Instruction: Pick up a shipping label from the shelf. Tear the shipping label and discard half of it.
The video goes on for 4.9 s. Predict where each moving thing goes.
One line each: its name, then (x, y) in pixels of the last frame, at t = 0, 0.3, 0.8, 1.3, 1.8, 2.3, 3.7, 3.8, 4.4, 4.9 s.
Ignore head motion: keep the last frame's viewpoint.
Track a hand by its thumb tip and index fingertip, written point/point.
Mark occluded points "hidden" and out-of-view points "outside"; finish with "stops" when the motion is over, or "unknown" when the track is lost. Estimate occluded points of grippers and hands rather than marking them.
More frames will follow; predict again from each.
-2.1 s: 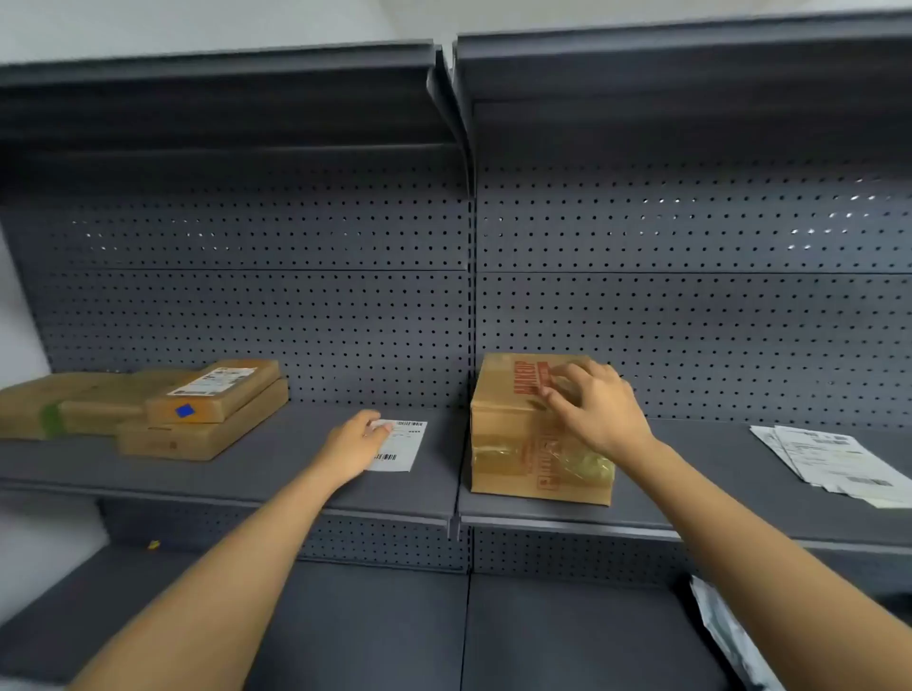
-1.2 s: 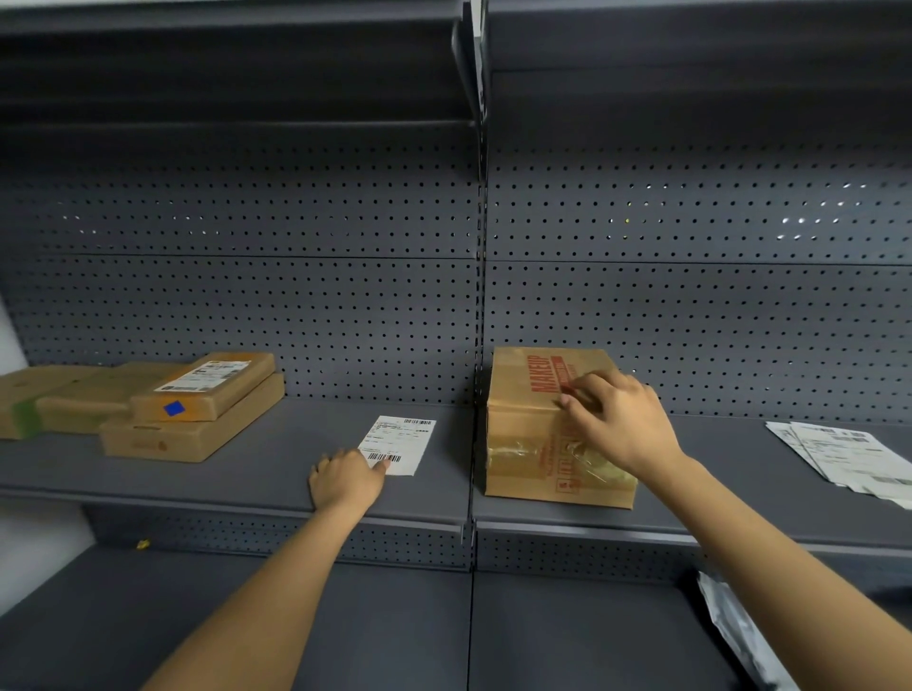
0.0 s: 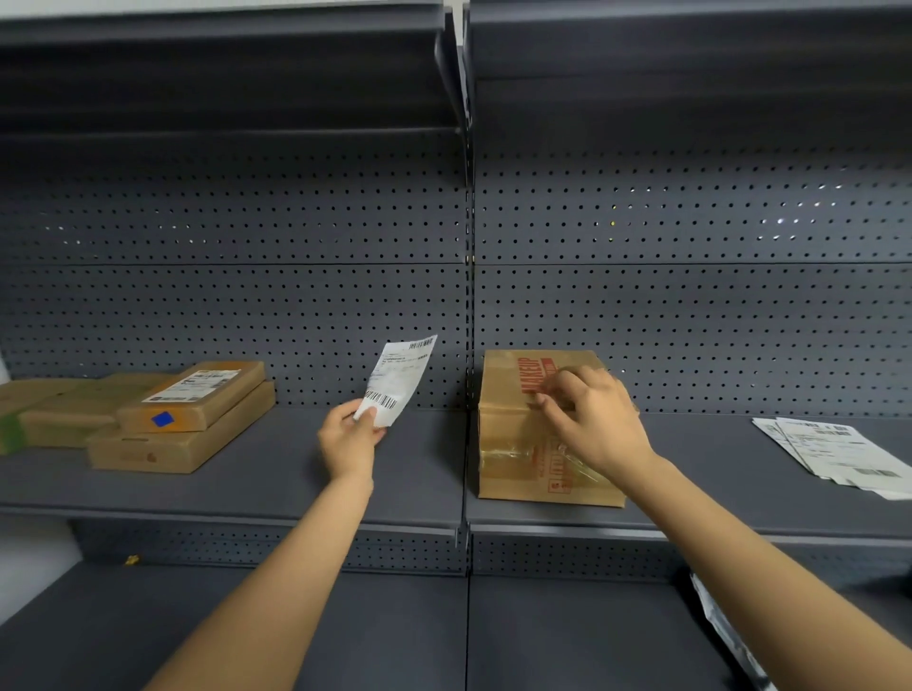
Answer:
white printed shipping label: (396, 380) (448, 351) (529, 343) (602, 361) (602, 393) (603, 397) (561, 386) (558, 394) (527, 393) (554, 346)
translucent label backing paper: hidden hidden hidden hidden hidden hidden hidden hidden (523, 399) (525, 380)
left hand: (371, 415)/(367, 406) (420, 396)/(404, 379) (496, 382)/(434, 338) (504, 338)/(513, 336) (516, 338)/(529, 343) (517, 352)/(531, 357) (521, 311)/(540, 310) (523, 312)/(541, 309) (543, 315)/(558, 319) (518, 331)/(530, 334)
right hand: (539, 395)/(550, 389) (490, 386)/(493, 365) (544, 355)/(538, 341) (622, 361)/(611, 336) (620, 377)/(606, 358) (620, 380)/(602, 361) (541, 329)/(539, 314) (544, 321)/(531, 314) (554, 317)/(542, 322) (587, 315)/(579, 323)

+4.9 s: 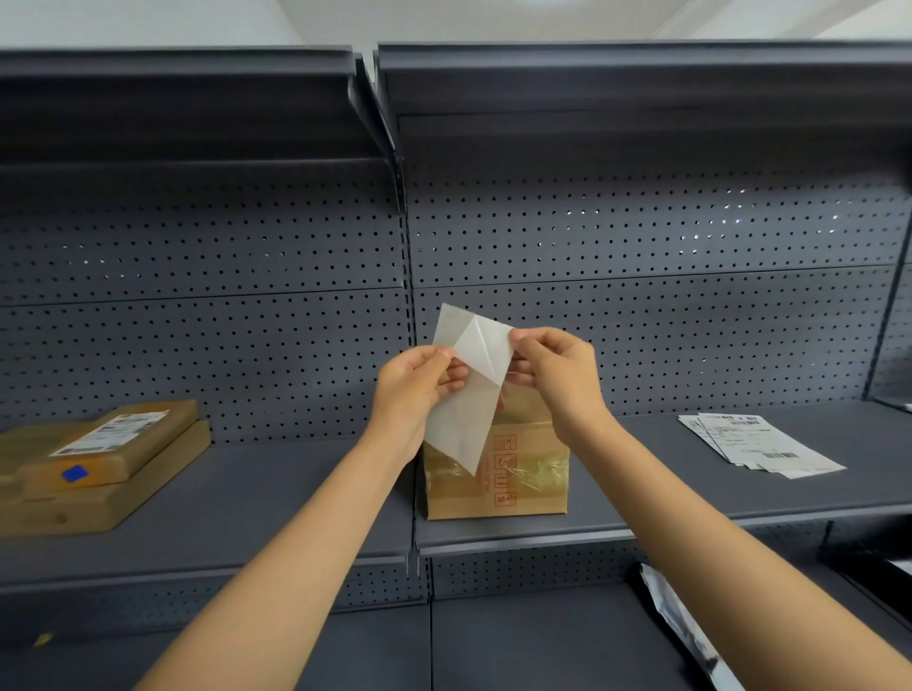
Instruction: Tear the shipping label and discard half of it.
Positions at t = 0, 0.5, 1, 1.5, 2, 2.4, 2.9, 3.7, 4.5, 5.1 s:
white printed shipping label: (484, 363) (511, 356) (554, 332) (569, 336) (570, 340) (505, 357) (362, 448) outside outside outside
translucent label backing paper: (459, 399) (462, 371) (456, 349) (439, 361) (370, 369) (336, 400) (121, 552) hidden hidden hidden
left hand: (450, 351)/(460, 354) (414, 359)/(424, 359) (378, 360)/(389, 360) (348, 352)/(358, 346) (312, 347)/(321, 342) (264, 357)/(274, 356) outside/(13, 501) unknown
right hand: (512, 332)/(504, 341) (558, 328)/(549, 335) (620, 323)/(611, 331) (646, 326)/(638, 332) (652, 332)/(642, 333) (590, 335)/(580, 339) (455, 402)/(442, 415) outside outside outside

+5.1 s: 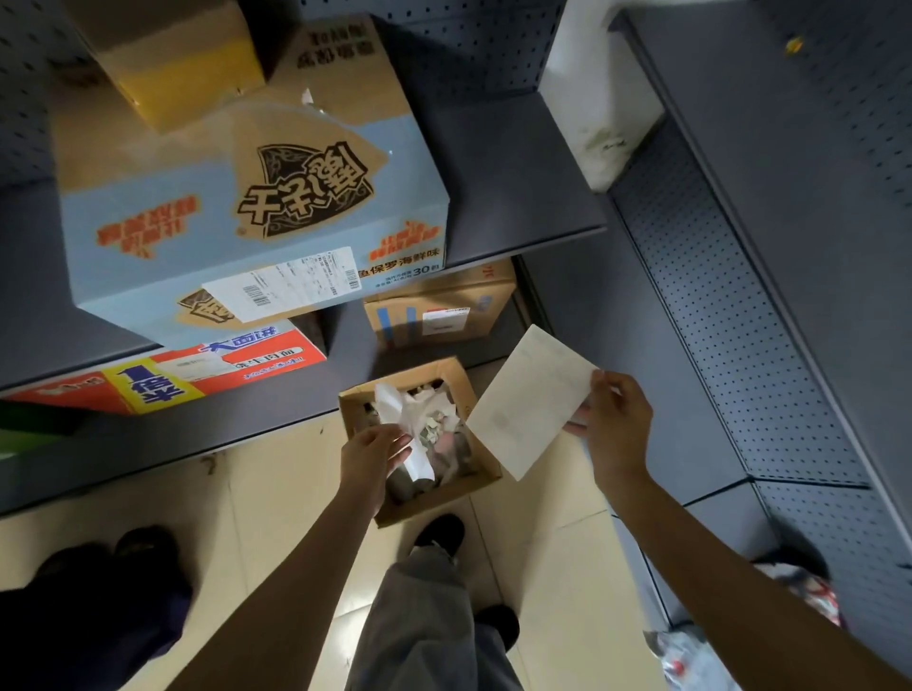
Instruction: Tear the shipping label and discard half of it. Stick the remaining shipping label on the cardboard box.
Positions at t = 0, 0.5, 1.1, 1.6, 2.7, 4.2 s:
white printed shipping label: (529, 400) (541, 403) (567, 382) (849, 235) hidden hidden
translucent label backing paper: (403, 432) (419, 442) (435, 456) (435, 456) hidden hidden
left hand: (400, 427)/(403, 429) (415, 437)/(417, 438) (418, 413)/(421, 407) (583, 204)/(603, 188) unknown
right hand: (596, 372)/(587, 379) (610, 376)/(602, 380) (644, 358)/(634, 360) outside unknown

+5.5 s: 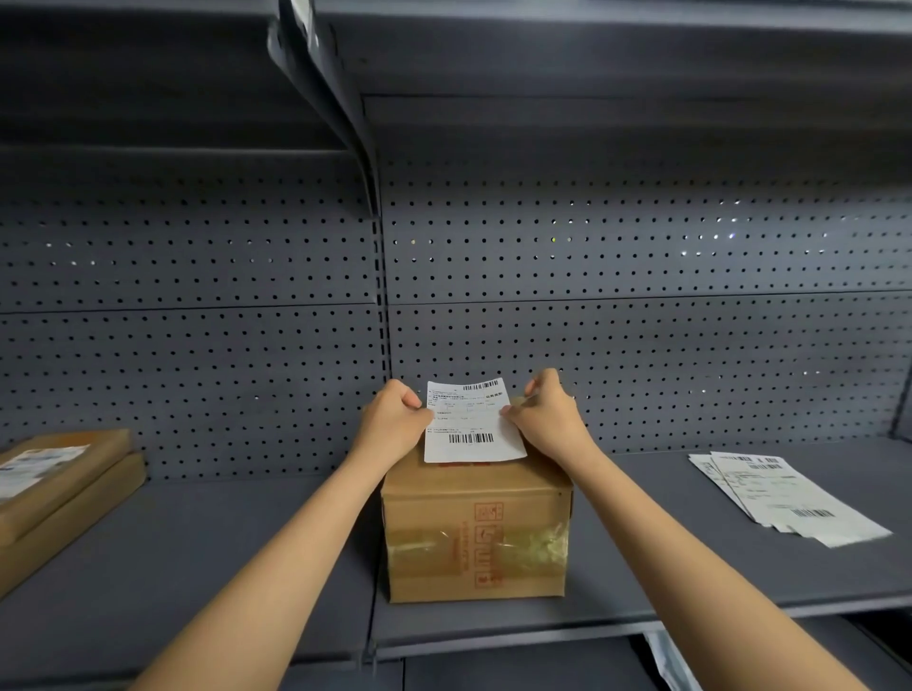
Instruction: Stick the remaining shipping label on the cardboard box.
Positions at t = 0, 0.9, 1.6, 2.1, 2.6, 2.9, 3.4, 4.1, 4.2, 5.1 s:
left hand: (428, 408)/(419, 407) (432, 421)/(425, 412) (437, 425)/(428, 412) (432, 416)/(444, 416) (434, 424)/(460, 426) (412, 422)/(443, 426) (411, 423)/(443, 424) (410, 421)/(441, 411) (419, 414)/(447, 409) (431, 404)/(456, 400)
right hand: (509, 405)/(526, 395) (506, 421)/(505, 417) (495, 423)/(501, 416) (499, 410)/(503, 409) (486, 432)/(472, 430) (501, 421)/(493, 429) (497, 420)/(492, 432) (502, 412)/(491, 414) (495, 410)/(482, 413) (483, 412)/(476, 422)

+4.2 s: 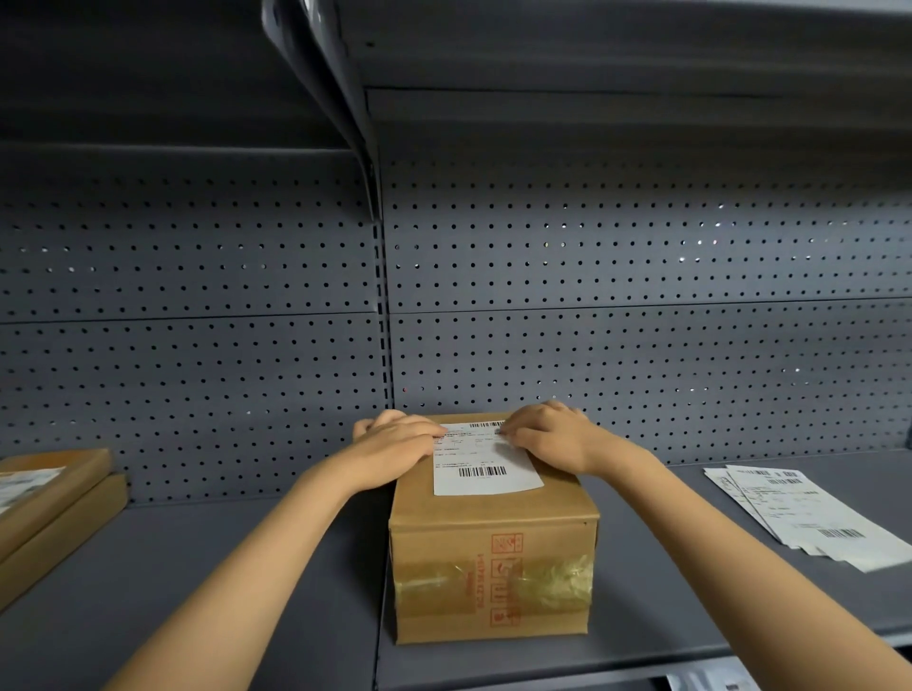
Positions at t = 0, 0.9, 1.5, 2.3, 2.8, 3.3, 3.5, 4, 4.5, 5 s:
taped cardboard box with red print: (493, 530) (493, 530) (493, 530) (493, 530) (493, 530) (493, 530) (493, 530) (493, 530) (497, 509) (494, 461)
left hand: (426, 433)/(455, 426) (438, 422)/(465, 416) (431, 451)/(472, 444) (417, 467)/(462, 458) (449, 488)/(491, 477) (465, 490)/(510, 469) (444, 494)/(490, 482) (406, 487)/(407, 446) (433, 503)/(426, 472) (440, 546)/(409, 466)
right hand: (508, 427)/(492, 430) (494, 429)/(485, 439) (506, 457)/(482, 459) (548, 471)/(527, 483) (524, 487)/(506, 497) (511, 499)/(486, 499) (535, 496)/(513, 500) (572, 471)/(568, 451) (583, 492)/(564, 507) (574, 538)/(567, 478)

